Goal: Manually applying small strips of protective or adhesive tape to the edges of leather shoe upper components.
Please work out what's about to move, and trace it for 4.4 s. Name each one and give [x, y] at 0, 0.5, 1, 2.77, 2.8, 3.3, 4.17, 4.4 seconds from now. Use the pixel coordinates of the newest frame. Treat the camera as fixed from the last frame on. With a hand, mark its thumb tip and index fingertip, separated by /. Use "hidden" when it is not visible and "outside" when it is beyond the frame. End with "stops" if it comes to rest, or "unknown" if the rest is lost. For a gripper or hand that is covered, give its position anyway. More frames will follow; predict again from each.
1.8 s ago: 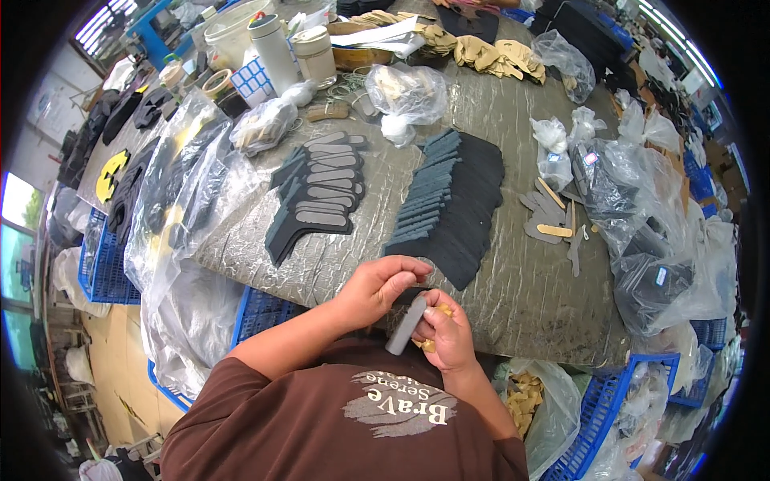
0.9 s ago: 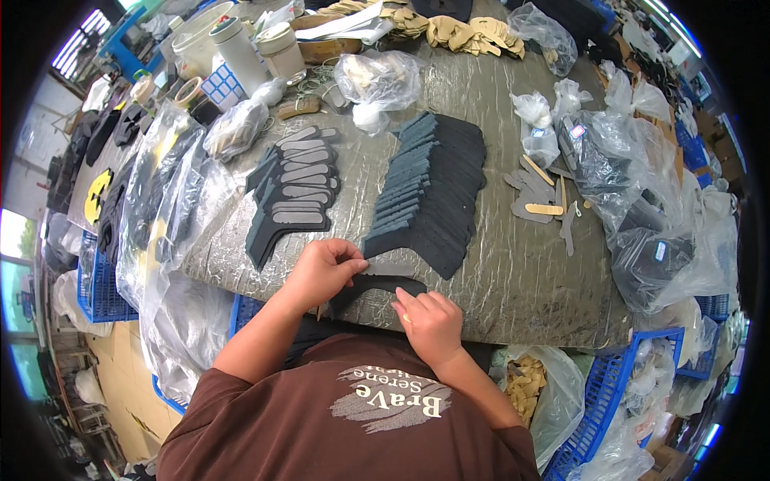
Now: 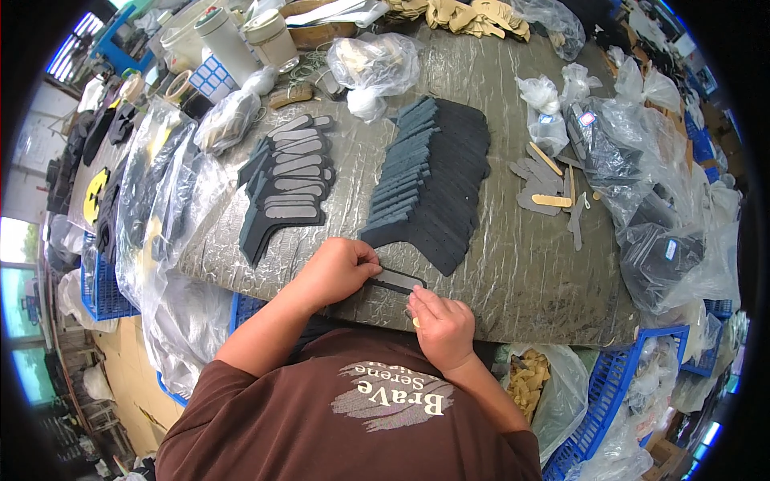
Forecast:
gray adhesive strip: [397, 280] [373, 254] [298, 220] stops
dark V-shaped leather piece: [378, 280] [351, 256] [271, 226] stops
gray adhesive strip: hidden hidden hidden hidden hidden hidden [400, 267] [385, 274]
dark V-shaped leather piece: hidden hidden [379, 265] [380, 281] stops
crumpled tan backing paper: [416, 322] [434, 312] [418, 301] [394, 333] [395, 335] [422, 339] [498, 348] hidden
left hand: [374, 273]/[372, 270] [340, 254]/[335, 248] [369, 288]/[359, 242] [379, 289]/[398, 307] [380, 290]/[399, 307] [415, 304]/[418, 314] [361, 260]/[356, 262] [354, 267]/[351, 267]
right hand: [411, 310]/[413, 300] [425, 299]/[426, 289] [412, 293]/[406, 277] [367, 335]/[369, 331] [369, 336]/[370, 333] [393, 341]/[390, 340] [528, 331]/[526, 331] [535, 373]/[540, 371]

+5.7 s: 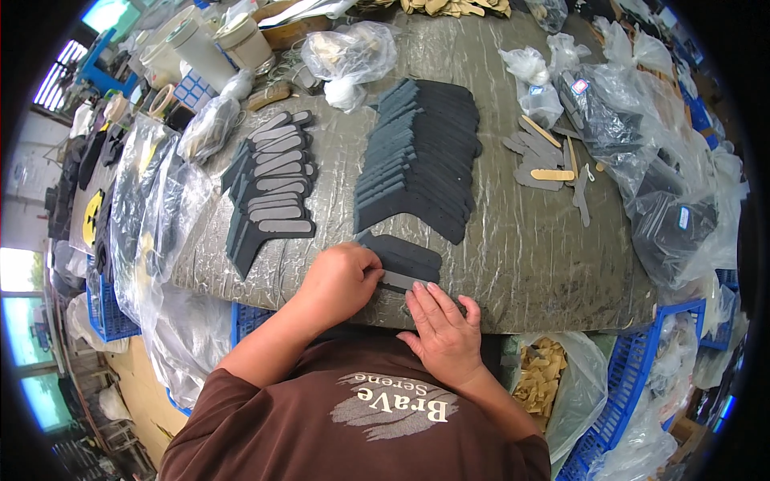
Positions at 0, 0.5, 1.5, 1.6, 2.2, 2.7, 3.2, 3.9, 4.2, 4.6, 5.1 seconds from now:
gray adhesive strip: [402, 281] [292, 219] [285, 228] [285, 228] [285, 228] [285, 228] [285, 228] [285, 228] [285, 228] [285, 228] hidden
dark V-shaped leather piece: [384, 283] [267, 231] [258, 237] [258, 237] [258, 237] [258, 237] [258, 237] [258, 237] [258, 237] [258, 237] hidden
gray adhesive strip: hidden hidden [358, 283] [372, 296] [382, 307] [386, 341] [393, 276] [390, 279] [391, 279] [387, 276] [276, 220]
dark V-shaped leather piece: hidden [355, 278] [355, 278] [355, 278] [355, 278] [355, 278] [355, 278] [355, 278] [365, 280] [362, 277] [250, 233]
left hand: [375, 273]/[372, 269] [268, 227]/[260, 216] [358, 296]/[380, 258] [375, 309]/[390, 268] [383, 322]/[403, 284] [372, 327]/[390, 315] [359, 281]/[357, 278] [360, 275]/[355, 271] [361, 274]/[355, 272] [351, 265]/[346, 262] [300, 263]/[304, 226]
right hand: [404, 337]/[411, 298] [402, 285]/[401, 260] [398, 293]/[395, 283] [396, 299]/[393, 291] [391, 314]/[388, 317] [399, 311]/[383, 308] [476, 275]/[479, 270] [420, 313]/[412, 299] [418, 312]/[414, 302] [415, 310]/[414, 299] [408, 295]/[408, 286]

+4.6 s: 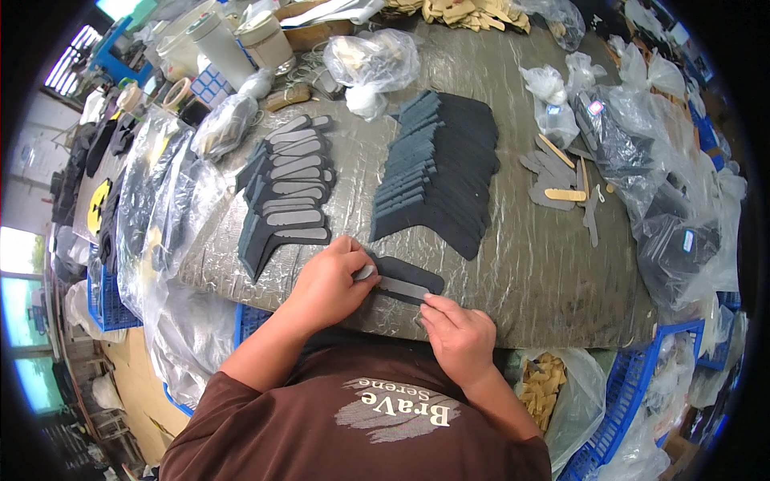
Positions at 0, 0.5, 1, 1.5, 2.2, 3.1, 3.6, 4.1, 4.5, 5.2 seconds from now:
gray adhesive strip: [403, 287] [294, 225] [294, 225] [294, 225] [294, 225] [294, 225] hidden hidden hidden hidden
dark V-shaped leather piece: [380, 289] [267, 236] [267, 236] [267, 236] [267, 236] [267, 236] hidden hidden hidden hidden
gray adhesive strip: hidden hidden [403, 307] [408, 310] [400, 273] [406, 282] [311, 224] [298, 219] stops
dark V-shaped leather piece: [383, 265] [373, 274] [369, 273] [369, 273] [369, 273] [385, 278] [287, 234] [270, 231] stops
gray adhesive strip: hidden hidden hidden hidden hidden hidden hidden [390, 297] [406, 316] [402, 319]
dark V-shaped leather piece: hidden hidden hidden hidden hidden hidden [420, 220] [401, 277] stops
left hand: [366, 275]/[362, 271] [316, 270]/[323, 233] [387, 314]/[412, 272] [400, 312]/[421, 285] [368, 259]/[364, 259] [377, 269]/[373, 264] [285, 237]/[274, 231] [375, 306]/[403, 269] [386, 320]/[420, 283] [399, 330]/[426, 300]
right hand: [426, 322]/[427, 312] [421, 307]/[421, 299] [405, 313]/[408, 314] [418, 314]/[419, 318] [456, 310]/[459, 302] [425, 319]/[425, 309] [434, 246]/[447, 208] [409, 309]/[409, 297] [413, 311]/[410, 313] [410, 320]/[411, 320]

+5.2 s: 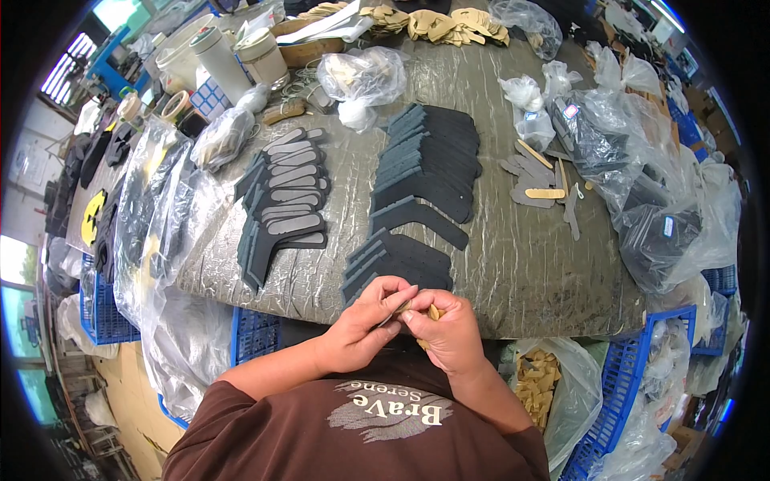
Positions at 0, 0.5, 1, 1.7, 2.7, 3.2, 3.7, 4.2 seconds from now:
gray adhesive strip: [396, 313] [406, 344] [411, 299] [413, 302] [294, 231] stops
dark V-shaped leather piece: [391, 272] [391, 272] [391, 272] [393, 303] [272, 242] stops
dark V-shaped leather piece: hidden hidden hidden hidden [382, 291] [385, 272] stops
crumpled tan backing paper: [432, 314] [419, 351] hidden hidden hidden [433, 311] [439, 315] [439, 315]
left hand: [393, 325]/[418, 293] [393, 326]/[400, 317] [382, 291]/[377, 293] [386, 294]/[381, 292] [271, 242]/[262, 235] [376, 311]/[405, 283] [381, 317]/[408, 289] [382, 319]/[412, 289]
right hand: [403, 314]/[404, 314] [419, 310]/[411, 313] [430, 326]/[432, 317] [431, 325]/[432, 319] [425, 305]/[429, 290] [402, 306]/[400, 308] [406, 308]/[406, 312] [408, 308]/[410, 313]

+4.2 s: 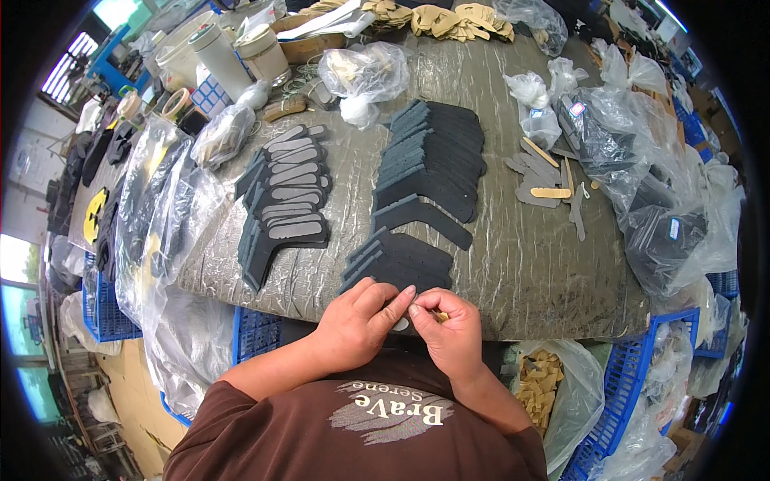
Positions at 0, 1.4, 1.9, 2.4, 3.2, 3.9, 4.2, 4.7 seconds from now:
gray adhesive strip: [403, 319] [413, 292] [393, 282] [294, 236] stops
dark V-shaped leather piece: [387, 273] [389, 294] [364, 292] [268, 247] stops
gray adhesive strip: hidden hidden hidden [386, 285] [404, 301] [417, 341] [408, 265] [408, 281]
crumpled tan backing paper: [442, 316] hidden hidden [424, 307] [433, 310] [421, 317] hidden hidden
left hand: [384, 320]/[414, 290] [386, 285]/[380, 285] [348, 281]/[346, 275] [357, 301]/[378, 259] [382, 314]/[410, 273] [395, 328]/[407, 315] [375, 259]/[373, 257] [382, 271]/[378, 269]
right hand: [410, 309]/[412, 314] [436, 319]/[438, 314] [456, 315]/[457, 312] [396, 301]/[389, 301] [404, 306]/[401, 307] [413, 316]/[410, 321] [453, 304]/[456, 297] [434, 316]/[429, 304]

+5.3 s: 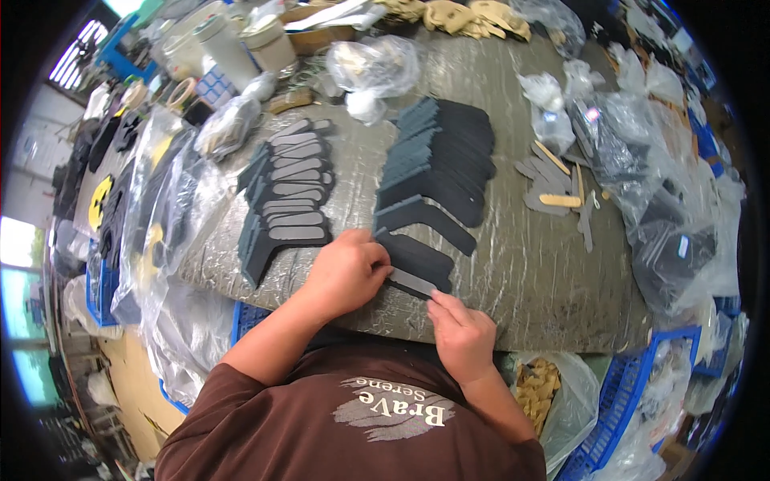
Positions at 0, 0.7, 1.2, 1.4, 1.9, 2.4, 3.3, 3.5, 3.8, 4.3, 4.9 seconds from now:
gray adhesive strip: [413, 283] [303, 210] stops
dark V-shaped leather piece: [390, 280] [274, 215] stops
bunch of gray backed strips: [586, 224] [586, 224] [586, 224] [586, 224] [582, 221] [589, 225] [572, 262] [556, 279] [541, 248] [539, 294] hidden
left hand: [384, 268]/[379, 262] [327, 240]/[317, 184] [443, 200]/[446, 151] [473, 162]/[469, 126] [520, 204]/[528, 191] [545, 187]/[557, 190] [551, 251]/[551, 247] [534, 266]/[535, 265] [522, 252]/[533, 245] [520, 274]/[529, 271] [523, 270]/[534, 247]
right hand: [434, 317]/[434, 309] [542, 392]/[545, 391] [561, 352]/[572, 343] [540, 286]/[554, 272] [570, 232]/[581, 229] [577, 237]/[584, 233] [557, 267]/[556, 253] [541, 290]/[544, 275] [537, 295]/[545, 284] [522, 304]/[539, 285] [525, 300]/[534, 280]

